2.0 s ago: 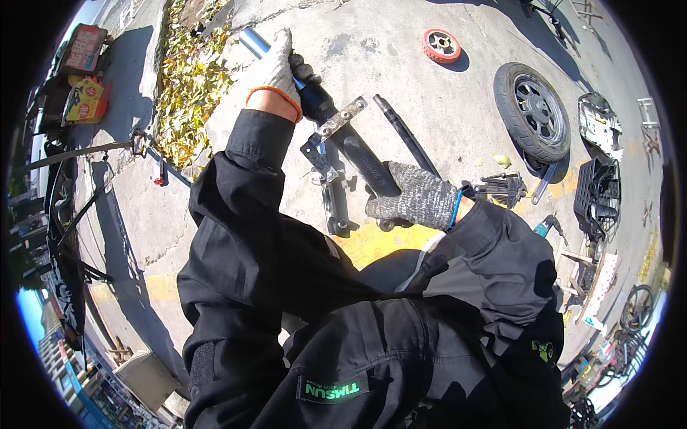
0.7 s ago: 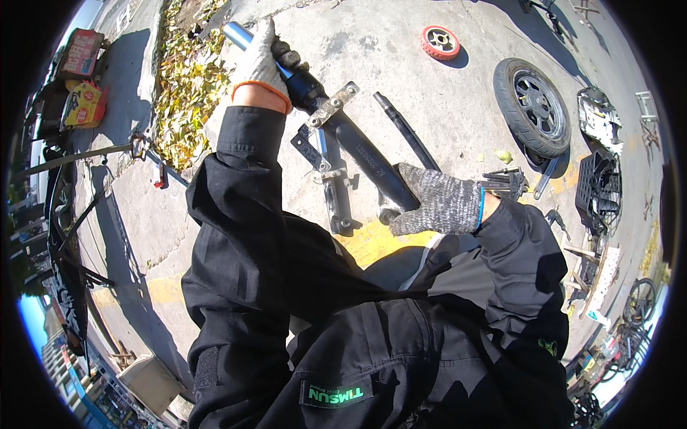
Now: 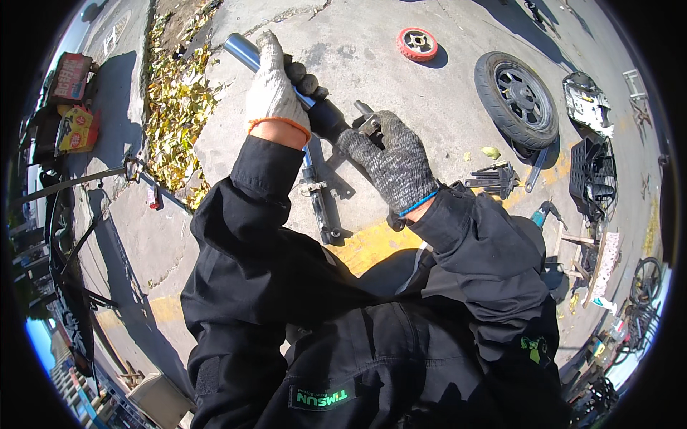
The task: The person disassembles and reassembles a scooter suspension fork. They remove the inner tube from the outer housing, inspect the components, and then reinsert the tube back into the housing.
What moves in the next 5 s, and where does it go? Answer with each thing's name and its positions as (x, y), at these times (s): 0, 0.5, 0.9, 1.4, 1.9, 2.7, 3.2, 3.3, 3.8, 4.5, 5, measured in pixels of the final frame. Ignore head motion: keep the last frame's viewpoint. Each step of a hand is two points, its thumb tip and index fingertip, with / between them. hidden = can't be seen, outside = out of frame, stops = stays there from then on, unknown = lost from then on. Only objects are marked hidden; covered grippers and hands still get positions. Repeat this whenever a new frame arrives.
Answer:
black and chrome fork leg: (335, 127) (354, 141) (370, 153) (475, 87) (465, 89) (460, 89) (459, 91) (458, 91) (457, 90) (418, 112) (403, 142)
left hand: (266, 38)/(284, 62) (282, 33)/(295, 59) (351, 45)/(368, 61) (393, 149)/(384, 108) (375, 114)/(369, 88) (332, 68)/(364, 84) (309, 63)/(361, 87) (308, 62)/(361, 87) (307, 61)/(360, 86) (393, 143)/(377, 132) (392, 165)/(379, 153)
right hand: (345, 139)/(359, 131) (385, 109)/(371, 121) (373, 127)/(360, 137) (515, 60)/(490, 49) (506, 69)/(479, 53) (498, 70)/(477, 63) (494, 71)/(473, 58) (495, 70)/(469, 60) (490, 73)/(469, 63) (397, 107)/(405, 95) (540, 43)/(536, 58)

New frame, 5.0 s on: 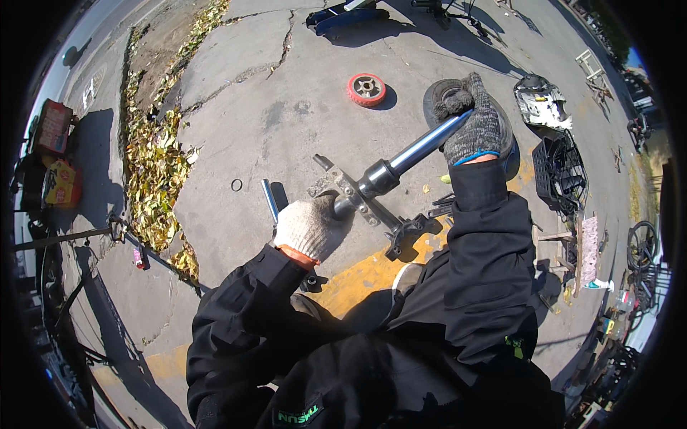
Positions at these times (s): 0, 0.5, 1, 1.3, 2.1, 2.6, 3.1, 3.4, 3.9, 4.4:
black and chrome fork leg: (361, 191) (402, 165) (361, 196) (348, 204) (326, 208) stops
black and chrome fork leg: (274, 209) (274, 209) (274, 209) (274, 209) (274, 209) (283, 239) (281, 234) (303, 217) (302, 219) (298, 223)
left hand: (350, 214)/(338, 205) (332, 216)/(328, 184) (250, 171)/(234, 156) (232, 174)/(215, 163) (271, 166)/(254, 153) (286, 222)/(270, 223) (297, 249)/(288, 251) (321, 233)/(310, 236) (322, 236)/(309, 240) (310, 232)/(313, 235)
right hand: (468, 69)/(466, 85) (474, 82)/(467, 101) (322, 164)/(330, 162) (298, 179)/(307, 181) (329, 285)/(325, 268) (392, 199)/(395, 178) (407, 221)/(408, 194) (401, 224)/(400, 195) (408, 228)/(409, 200) (372, 221)/(372, 192)

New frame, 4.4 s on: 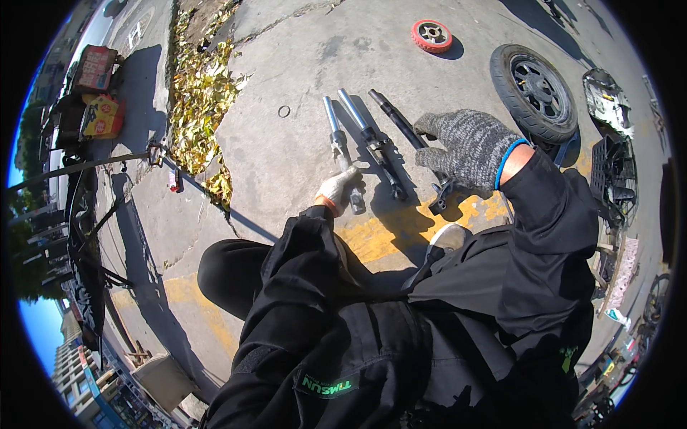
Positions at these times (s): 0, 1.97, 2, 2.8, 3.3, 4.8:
black and chrome fork leg: (342, 156) (349, 177) (347, 177) (338, 181) (345, 181) (339, 171)
left hand: (353, 168)/(357, 172) (348, 183)/(374, 184) (350, 186)/(376, 189) (341, 191)/(359, 188) (348, 188)/(371, 185) (352, 170)/(367, 172)
right hand: (422, 155)/(427, 126) (352, 224)/(371, 194) (352, 227)/(370, 197) (347, 232)/(351, 203) (360, 234)/(365, 203) (357, 231)/(371, 201)

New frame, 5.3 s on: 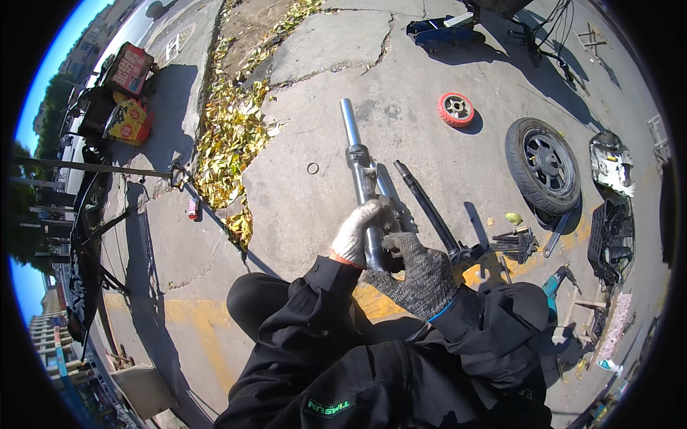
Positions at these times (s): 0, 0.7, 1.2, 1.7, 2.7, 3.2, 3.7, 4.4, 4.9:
black and chrome fork leg: (364, 182) (333, 110) (333, 92) (361, 119) (334, 148) (308, 125) (298, 179) (363, 184) (397, 214)
black steering stem with yoke: (434, 217) (434, 217) (434, 217) (434, 217) (434, 217) (434, 217) (427, 205) (565, 140) (605, 174)
left hand: (376, 202)/(386, 203) (330, 90)/(359, 102) (386, 131)/(370, 107) (351, 123)/(380, 109) (339, 138)/(348, 139) (322, 118)/(324, 117) (322, 186)/(305, 159) (375, 200)/(369, 176) (400, 237)/(399, 214)
right hand: (366, 277)/(387, 240) (328, 223)/(373, 165) (372, 190)/(393, 153) (412, 201)/(358, 209) (613, 204)/(608, 183) (570, 179)/(570, 156) (427, 220)/(440, 210) (584, 96)/(577, 114) (622, 149)/(613, 156)

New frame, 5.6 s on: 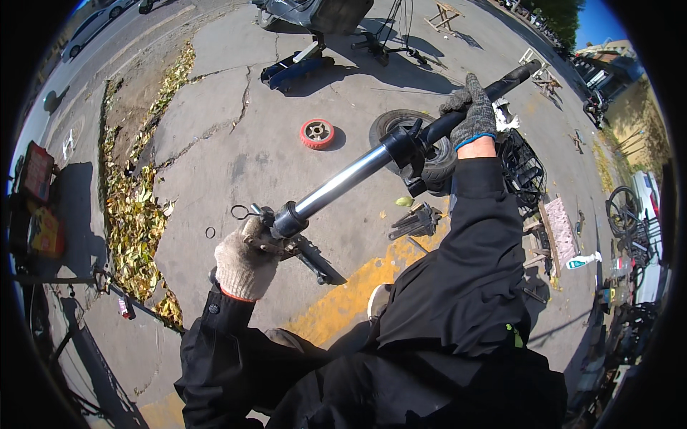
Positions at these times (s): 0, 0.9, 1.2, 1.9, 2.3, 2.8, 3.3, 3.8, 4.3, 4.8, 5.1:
black and chrome fork leg: (279, 227) (274, 250) (273, 255) (264, 251) (262, 245) (264, 238) (262, 243) (268, 250) (260, 255) (240, 257) (241, 247)
black steering stem with yoke: (447, 123) (290, 161) (263, 161) (241, 163) (250, 167) (269, 160) (274, 163) (266, 169) (243, 162) (204, 164) (200, 178)
left hand: (276, 240)/(269, 225) (287, 251)/(275, 245) (284, 255)/(277, 253) (282, 243)/(275, 241) (278, 237)/(271, 235) (279, 230)/(272, 232) (279, 244)/(263, 242) (281, 245)/(269, 244) (275, 266)/(256, 246) (255, 199)/(249, 186) (236, 181)/(232, 186)
right hand: (469, 74)/(469, 94) (313, 106)/(314, 107) (266, 145)/(274, 152) (245, 143)/(256, 150) (241, 159)/(251, 153) (250, 165)/(259, 159) (263, 168)/(254, 153) (254, 193)/(246, 176) (236, 206)/(211, 185) (210, 195)/(181, 162) (293, 187)/(302, 185)

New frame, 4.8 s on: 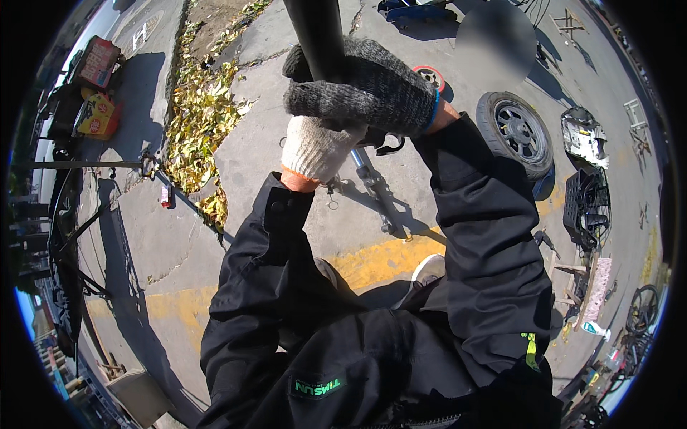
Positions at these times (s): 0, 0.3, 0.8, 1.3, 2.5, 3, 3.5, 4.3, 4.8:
black and chrome fork leg: (368, 180) (368, 180) (367, 170) (379, 154) (357, 144) (377, 146) (377, 158) (372, 150) (365, 149)
black and chrome fork leg: (330, 184) (329, 172) (331, 172) (316, 173) (316, 176) (330, 173) (327, 177) (328, 173) (333, 172)
black steering stem with yoke: (328, 71) (307, 85) (252, 89) (238, 71) (252, 73) (303, 75) (334, 80) (304, 76) (285, 76)
left hand: (362, 126)/(359, 111) (347, 100)/(339, 104) (320, 114)/(316, 113) (291, 86)/(288, 94) (313, 100)/(307, 108) (352, 101)/(344, 109) (365, 107)/(353, 110) (345, 94)/(335, 100) (338, 98)/(330, 106)
right hand: (323, 107)/(298, 60) (390, 124)/(398, 126) (355, 177)/(365, 166) (362, 153)/(371, 144) (341, 141)/(347, 131) (358, 144)/(365, 131) (421, 135)/(418, 92) (360, 143)/(372, 143) (355, 148)/(362, 142)

